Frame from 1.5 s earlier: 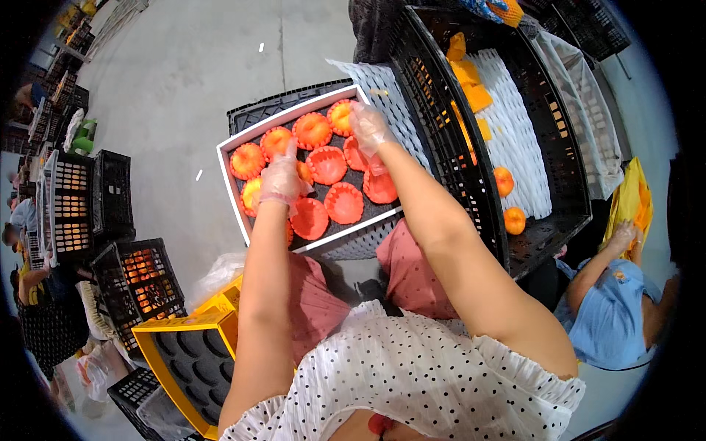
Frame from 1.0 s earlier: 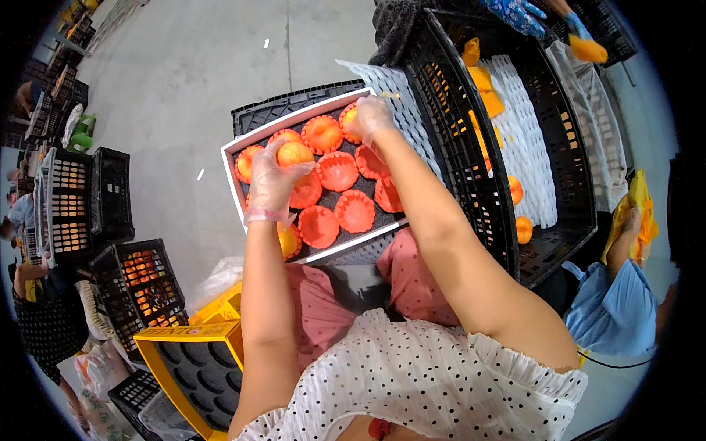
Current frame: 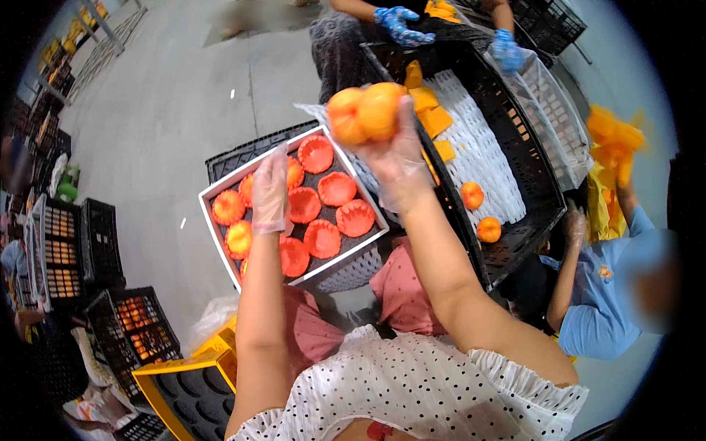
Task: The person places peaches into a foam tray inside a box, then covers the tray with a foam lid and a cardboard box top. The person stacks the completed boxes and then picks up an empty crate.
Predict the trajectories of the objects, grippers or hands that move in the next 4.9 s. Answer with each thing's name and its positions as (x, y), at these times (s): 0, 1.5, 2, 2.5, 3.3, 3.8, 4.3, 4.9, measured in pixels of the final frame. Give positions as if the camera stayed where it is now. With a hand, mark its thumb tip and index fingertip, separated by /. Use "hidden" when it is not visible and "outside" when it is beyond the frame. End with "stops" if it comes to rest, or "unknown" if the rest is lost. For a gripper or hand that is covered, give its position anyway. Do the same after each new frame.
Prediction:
yellow-orange peach: (291, 172) (282, 177) (301, 155) (464, 140) hidden hidden hidden hidden
yellow-orange peach: (250, 190) hidden hidden (260, 188) (262, 188) (251, 177) (467, 122) hidden
left hand: (283, 154)/(287, 145) (293, 187)/(275, 164) (285, 132)/(300, 137) (268, 194)/(256, 191) (283, 206)/(257, 178) (240, 158)/(249, 161) (238, 199)/(222, 194) (253, 210)/(233, 203)
right hand: (410, 99)/(369, 92) (338, 158)/(345, 151) (310, 153)/(315, 138) (456, 141)/(470, 134) (316, 213)/(308, 183) (299, 188)/(315, 144) (447, 120)/(474, 114) (400, 128)/(405, 107)

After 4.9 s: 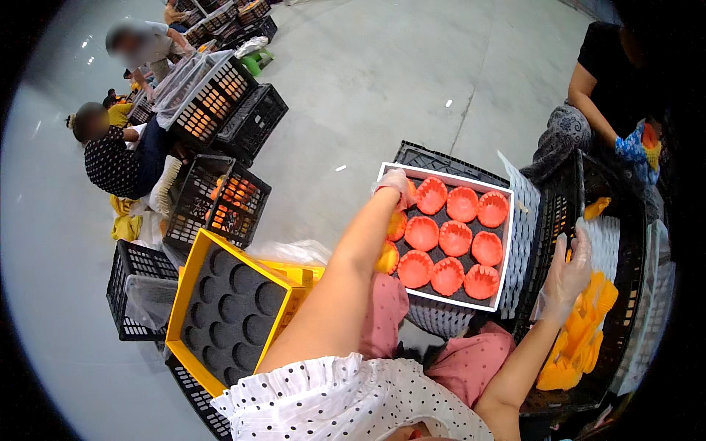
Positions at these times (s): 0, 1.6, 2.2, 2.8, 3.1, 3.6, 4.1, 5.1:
yellow-orange peach: (395, 225) (395, 225) (395, 225) (395, 225) (401, 227) (398, 222) (597, 286) hidden
red fruit cup liner: (408, 196) (403, 174) (400, 191) stops
left hand: (410, 208)/(398, 189) (405, 191)/(405, 183) (390, 204)/(387, 193) (398, 226)/(392, 212) (404, 236)/(400, 210) (418, 204)/(406, 195) (401, 242)/(397, 230) (397, 255)/(389, 232)
right hand: (566, 240)/(579, 227) (572, 260)/(587, 254) (544, 249)/(558, 238) (498, 245)/(509, 228) (483, 261)/(494, 241) (475, 260)/(496, 228) (588, 272)/(604, 264) (502, 282)/(516, 263)

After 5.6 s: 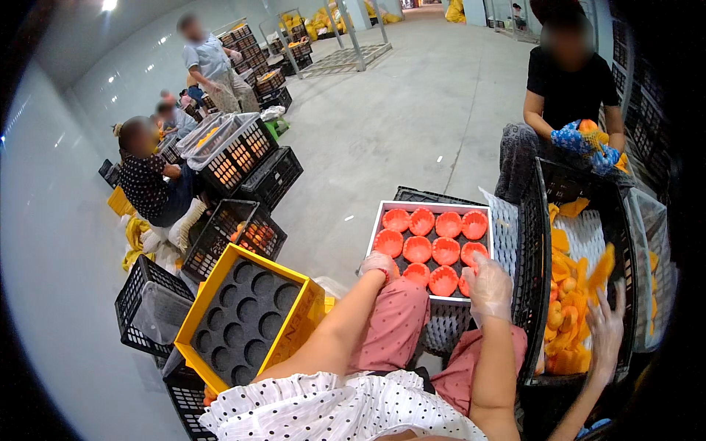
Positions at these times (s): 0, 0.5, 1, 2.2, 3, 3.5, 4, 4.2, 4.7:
black foam insert with holes: (244, 320) (244, 320) (244, 320) (354, 211) (464, 219) (433, 237) (428, 246) (427, 248) (433, 248)
yellow-orange peach: hidden (385, 247) (558, 293) hidden hidden hidden hidden hidden hidden
red fruit cup liner: hidden (397, 260) (395, 265) (395, 265) (389, 255) (382, 270) stops
left hand: (398, 278)/(383, 263) (366, 229)/(384, 232) (317, 287)/(305, 257) (332, 223)/(351, 202) (385, 276)/(385, 272) (377, 278)/(380, 269) (368, 260)/(359, 254) (375, 266)/(363, 253) (393, 265)/(371, 246)
right hand: (468, 271)/(477, 260) (454, 261)/(470, 236) (559, 285)/(564, 275) (546, 251)/(532, 235) (528, 230)/(522, 232) (498, 246)/(493, 246) (488, 276)/(494, 270) (490, 278)/(498, 272) (485, 288)/(491, 280)

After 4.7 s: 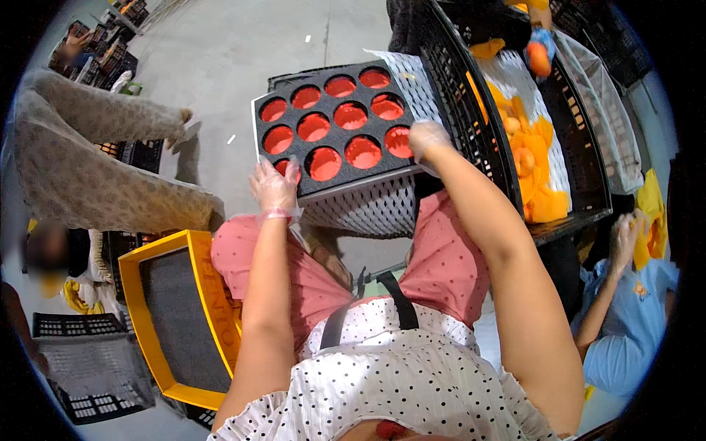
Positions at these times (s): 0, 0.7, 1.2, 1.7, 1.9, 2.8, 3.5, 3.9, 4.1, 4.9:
black foam insert with holes: (334, 127) (329, 124) (336, 136) (336, 139) (334, 142) (335, 127) (321, 133) stops
yellow printed box lid: (180, 316) (180, 316) (180, 316) (180, 316) (180, 316) (180, 316) (180, 316) (167, 323) (77, 290) (266, 119)
left hand: (297, 165)/(263, 157) (311, 160)/(264, 146) (313, 108)/(291, 92) (323, 110)/(305, 89) (332, 110)/(316, 90) (328, 189)/(298, 142) (235, 302)/(200, 294) (221, 346)/(217, 339) (154, 376)/(140, 354) (297, 153)/(290, 124)
right hand: (414, 151)/(417, 140) (380, 148)/(401, 130) (352, 89)/(358, 67) (350, 97)/(353, 78) (345, 104)/(342, 85) (387, 171)/(369, 120) (397, 149)/(390, 109) (376, 142)/(368, 113) (362, 142)/(354, 123) (409, 89)/(385, 89)

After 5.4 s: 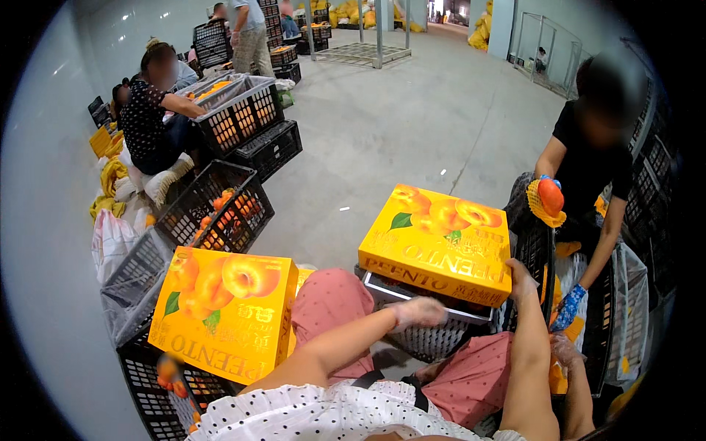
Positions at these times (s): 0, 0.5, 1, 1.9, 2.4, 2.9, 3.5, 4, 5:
yellow printed box lid: (439, 240) (437, 240) (447, 253) (468, 254) (462, 260) (438, 271) (445, 262) (454, 253) (448, 242)
red peach: (549, 196) (549, 196) (549, 196) (549, 196) (582, 224) (419, 268) (139, 360) hidden hidden
left hand: (442, 317)/(444, 313) (379, 231)/(373, 242) (379, 249)/(377, 258) (373, 246)/(376, 257) (400, 255)/(392, 273) (360, 257)/(390, 265) (129, 352)/(133, 344) (207, 295)/(210, 255) (396, 252)/(389, 258)
right hand: (507, 259)/(499, 259) (504, 256)/(509, 267) (503, 264)/(495, 269) (527, 255)/(539, 250) (574, 224)/(583, 221) (417, 277)/(424, 247) (487, 247)/(497, 224) (506, 271)/(512, 274) (503, 282)/(495, 285)

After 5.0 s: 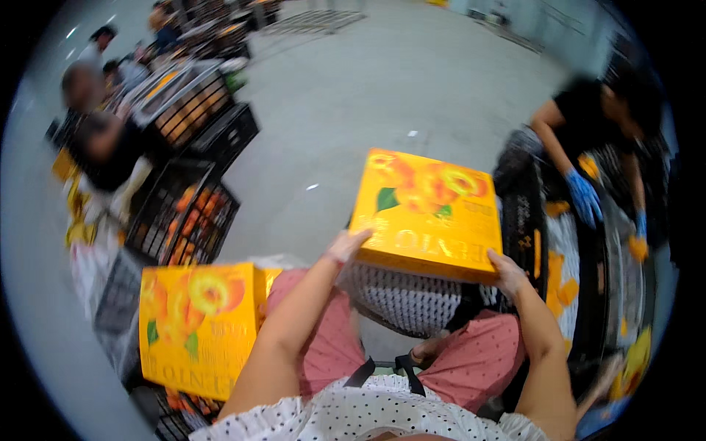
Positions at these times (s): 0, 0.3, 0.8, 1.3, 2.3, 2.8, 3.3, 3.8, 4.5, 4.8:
yellow printed box lid: (428, 213) (426, 214) (424, 216) (426, 215) (428, 214) (423, 225) (425, 227) (421, 237) (426, 229) (424, 229)
left hand: (372, 232)/(365, 237) (377, 196)/(379, 204) (380, 210)/(375, 215) (380, 187)/(387, 194) (384, 178)/(384, 185) (381, 164)/(377, 173) (378, 161)/(380, 173) (374, 198)/(375, 177) (417, 209)/(408, 181) (408, 203)/(395, 180)
right hand: (492, 251)/(483, 253) (498, 228)/(486, 231) (494, 232)/(483, 240) (498, 217)/(484, 220) (493, 210)/(483, 214) (490, 199)/(480, 209) (481, 204)/(472, 211) (481, 204)/(485, 213) (478, 226)/(484, 205) (482, 221)/(491, 208)

